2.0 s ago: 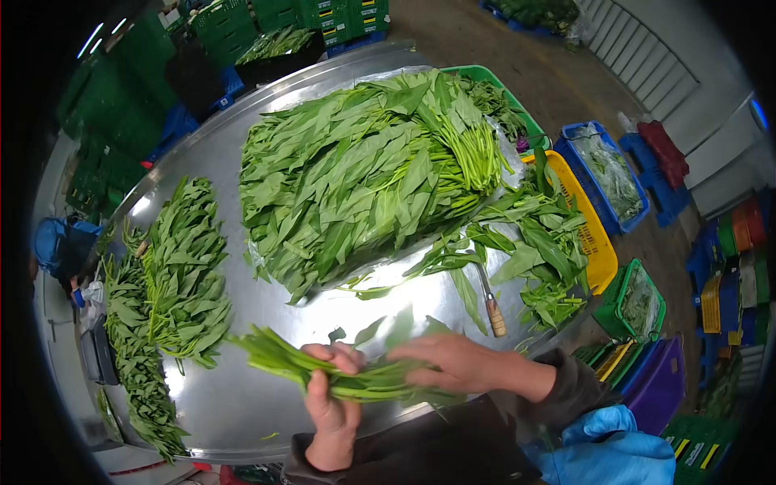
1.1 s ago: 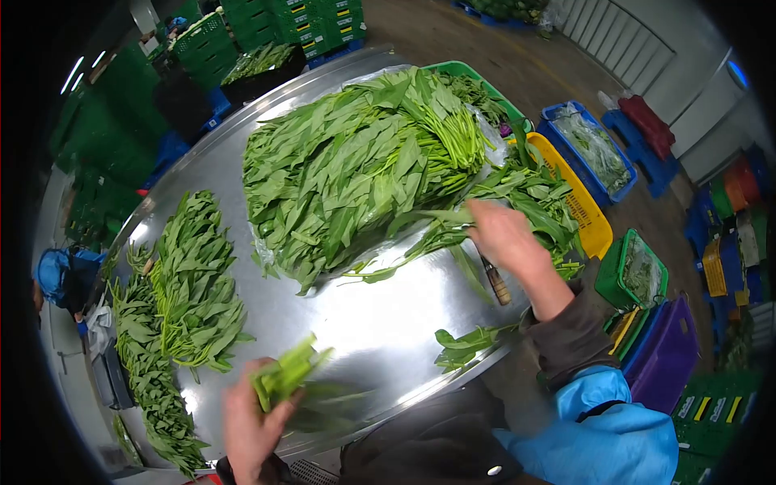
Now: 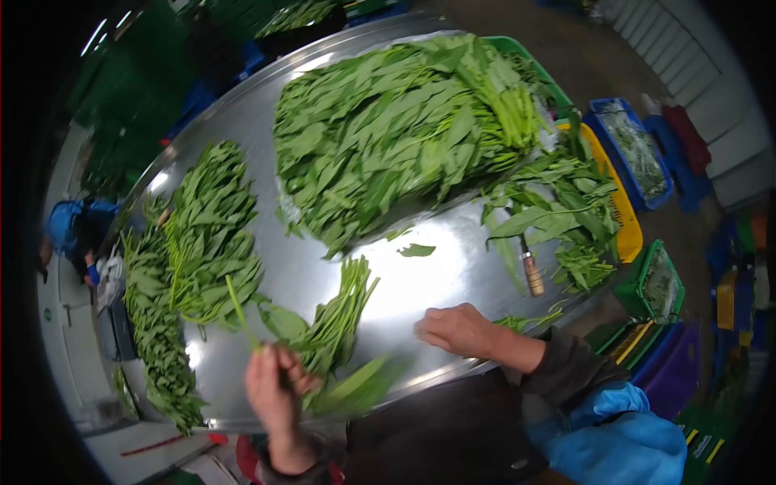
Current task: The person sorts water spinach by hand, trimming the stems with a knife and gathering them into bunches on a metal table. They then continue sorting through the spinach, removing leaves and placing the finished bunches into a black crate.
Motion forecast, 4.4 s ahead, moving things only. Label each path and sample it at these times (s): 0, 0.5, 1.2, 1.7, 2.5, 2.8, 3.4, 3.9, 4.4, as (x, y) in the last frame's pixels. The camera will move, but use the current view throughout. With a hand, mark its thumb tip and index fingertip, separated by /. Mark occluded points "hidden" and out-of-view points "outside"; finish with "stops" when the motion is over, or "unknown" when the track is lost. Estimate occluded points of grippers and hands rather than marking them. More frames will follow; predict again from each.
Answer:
small bunch of water spinach: (325, 333) (324, 322) (375, 250) stops
large bunch of water spinach: hidden hidden hidden hidden (491, 86) (508, 88) (507, 87) (510, 86) (514, 80)
left hand: (266, 350)/(286, 364) (355, 334)/(340, 309) (422, 190)/(417, 154) (446, 173)/(452, 162) (459, 191)/(463, 170) (472, 191)/(476, 173) (484, 194)/(489, 180) (519, 147)/(525, 133) (541, 131)/(539, 109)
right hand: (427, 336)/(423, 329) (454, 197)/(452, 183) (453, 168)/(452, 156) (478, 180)/(470, 179) (523, 115)/(531, 115) (540, 101)/(531, 107) (543, 97)/(542, 101) (538, 101)/(541, 96) (535, 106)/(530, 96)

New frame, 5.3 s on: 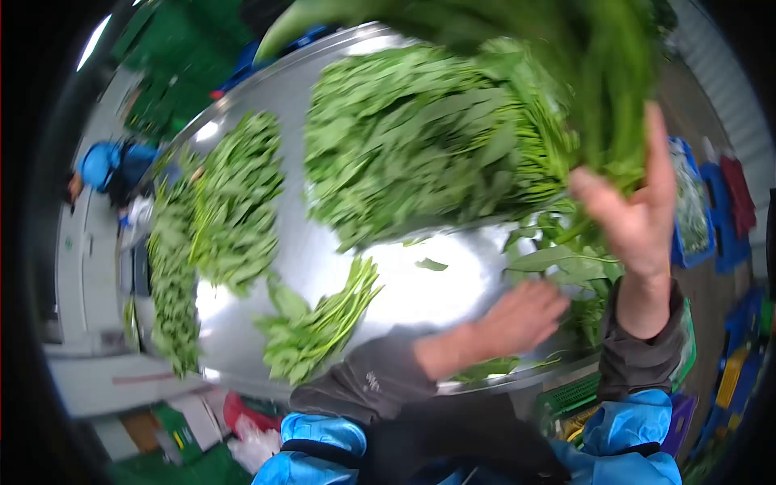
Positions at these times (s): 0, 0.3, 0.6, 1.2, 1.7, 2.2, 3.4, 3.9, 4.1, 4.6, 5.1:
curved knife with wooden handle: hidden hidden hidden (538, 301) (530, 336) (363, 293) (445, 310) stops
large bunch of water spinach: (570, 55) (195, 320) (298, 326) (314, 307) (301, 317) (297, 321) (285, 328) (315, 322) (312, 328) (311, 309) (310, 319)
left hand: (548, 330)/(564, 300) (429, 385)/(432, 361) (365, 390)/(361, 369) (337, 307)/(322, 277) (361, 324)/(320, 280) (352, 309)/(322, 279) (353, 315)/(314, 279) (272, 315)/(268, 299) (281, 350)/(273, 331) (303, 356)/(270, 329) (270, 361)/(261, 336)
right hand: (579, 171)/(607, 80) (287, 325)/(218, 288) (322, 286)/(300, 290) (514, 324)/(521, 310) (536, 355)/(538, 353) (377, 324)/(380, 317) (460, 340)/(467, 324) (334, 363)/(343, 368) (312, 348)/(317, 353) (337, 353)/(340, 350) (431, 323)/(426, 319)

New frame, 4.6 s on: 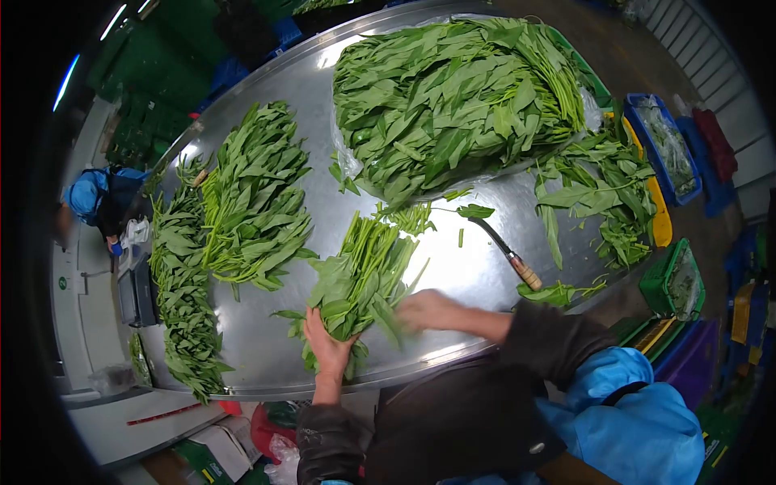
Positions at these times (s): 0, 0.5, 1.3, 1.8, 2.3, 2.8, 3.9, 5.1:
large bunch of water spinach: (358, 281) (364, 287) (365, 308) (364, 317) (368, 292) (349, 307) (370, 330) (372, 314)
loose water spinach leaves: hidden hidden (470, 224) (449, 230) (454, 226) (438, 230) (420, 235) (454, 224)
left hand: (356, 334)/(316, 309) (327, 342)/(314, 313) (314, 345)/(304, 317) (312, 362)/(295, 334) (309, 341)/(295, 321) (302, 349)/(280, 331) (304, 358)/(295, 340) (314, 349)/(296, 328)
right hand: (400, 316)/(400, 315) (491, 262)/(484, 261) (394, 293)/(386, 251) (446, 238)/(457, 218) (389, 281)/(385, 277) (443, 242)/(447, 221) (430, 221)/(429, 241) (406, 293)/(409, 291)

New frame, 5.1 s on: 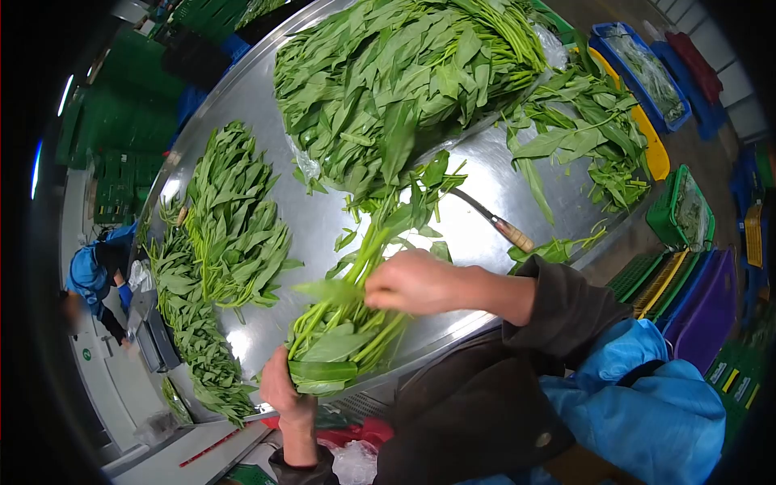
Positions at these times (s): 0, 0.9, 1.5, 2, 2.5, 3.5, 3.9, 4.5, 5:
large bunch of water spinach: (349, 318) (339, 321) (342, 317) (359, 318) (346, 320) (346, 332) (328, 331) (340, 321) (321, 325)
loose water spinach leaves: (412, 206) (408, 218) (399, 219) stops
left hand: (305, 361)/(282, 347) (302, 374)/(295, 359) (312, 376)/(299, 357) (332, 375)/(315, 355) (324, 376)/(307, 356) (323, 382)/(312, 367) (313, 390)/(298, 371) (328, 387)/(309, 365) (316, 383)/(296, 364)
right hand: (374, 292)/(382, 286) (427, 224)/(421, 199) (376, 250)/(380, 218) (390, 188)/(399, 193) (403, 297)/(401, 294) (383, 290)/(390, 267) (411, 227)/(389, 231) (424, 204)/(439, 221) (403, 260)/(435, 269)

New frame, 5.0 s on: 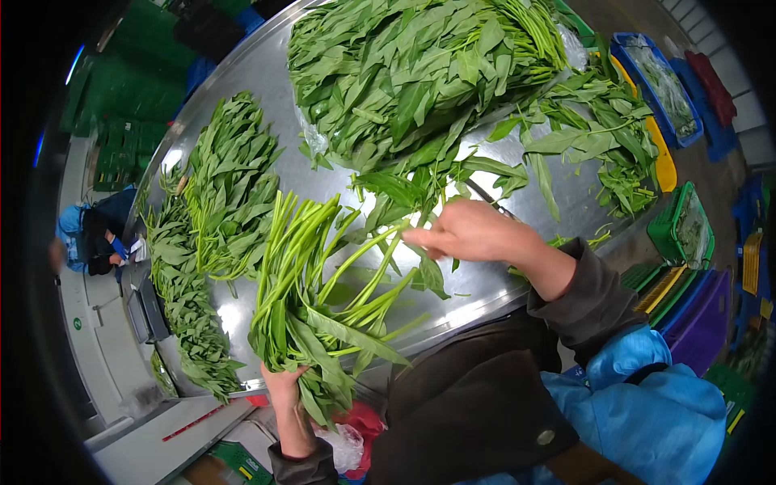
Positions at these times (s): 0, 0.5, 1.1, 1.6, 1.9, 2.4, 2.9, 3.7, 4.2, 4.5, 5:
large bunch of water spinach: (315, 303) (313, 302) (340, 305) (351, 308) (354, 311) (347, 311) (282, 328) (319, 332) (245, 330) (284, 325) (331, 300)
loose water spinach leaves: (415, 194) (415, 194) (415, 194) (415, 194) (415, 194) (415, 194) (415, 194) (415, 194) (412, 205) (432, 216) (456, 205)
left hand: (306, 363)/(287, 343) (313, 360)/(289, 337) (330, 371)/(307, 340) (334, 372)/(314, 347) (334, 373)/(314, 344) (329, 372)/(309, 343) (294, 393)/(301, 377) (316, 393)/(322, 364) (267, 405)/(272, 380) (283, 381)/(276, 347) (296, 343)/(289, 309)
right hand: (408, 241)/(440, 254) (383, 294)/(375, 314) (450, 206)/(436, 174) (411, 193)/(420, 182) (372, 263)/(369, 247) (426, 175)/(414, 178) (446, 248)/(447, 240) (448, 194)/(438, 163) (338, 266)/(325, 243) (450, 254)/(442, 245) (413, 288)/(403, 281)

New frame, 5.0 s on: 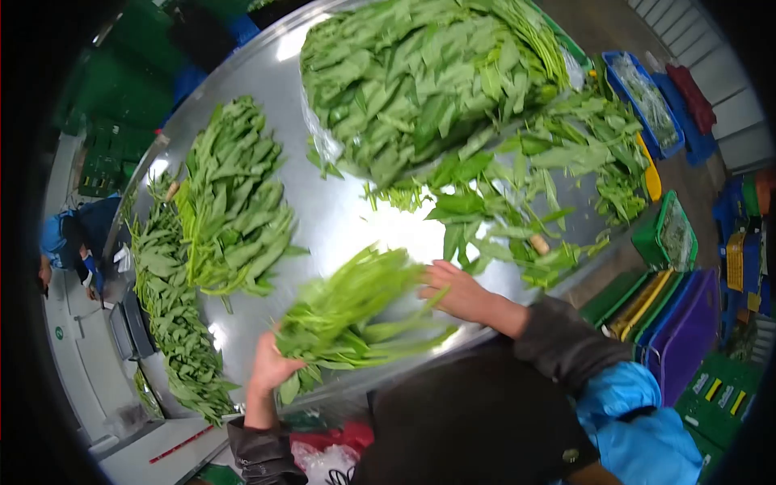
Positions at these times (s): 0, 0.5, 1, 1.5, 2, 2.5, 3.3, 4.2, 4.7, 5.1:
large bunch of water spinach: (349, 313) (341, 312) (322, 324) (316, 333) (303, 339) (303, 313) (274, 328) (302, 315) (313, 323) (320, 322)
left hand: (311, 360)/(301, 325) (311, 362)/(263, 298) (331, 392)/(256, 358) (383, 340)/(381, 331) (376, 329)/(375, 323) (366, 306)/(367, 311) (377, 341)/(381, 336) (370, 366)/(382, 351) (355, 326)/(361, 314) (362, 330)/(367, 316)
right hand: (432, 298)/(422, 292) (452, 297)/(441, 285) (406, 351)/(399, 350) (373, 320)/(363, 315) (377, 318)/(374, 310) (396, 327)/(392, 322) (383, 277)/(380, 297) (363, 273)/(353, 247) (366, 325)/(363, 301) (405, 328)/(384, 299)

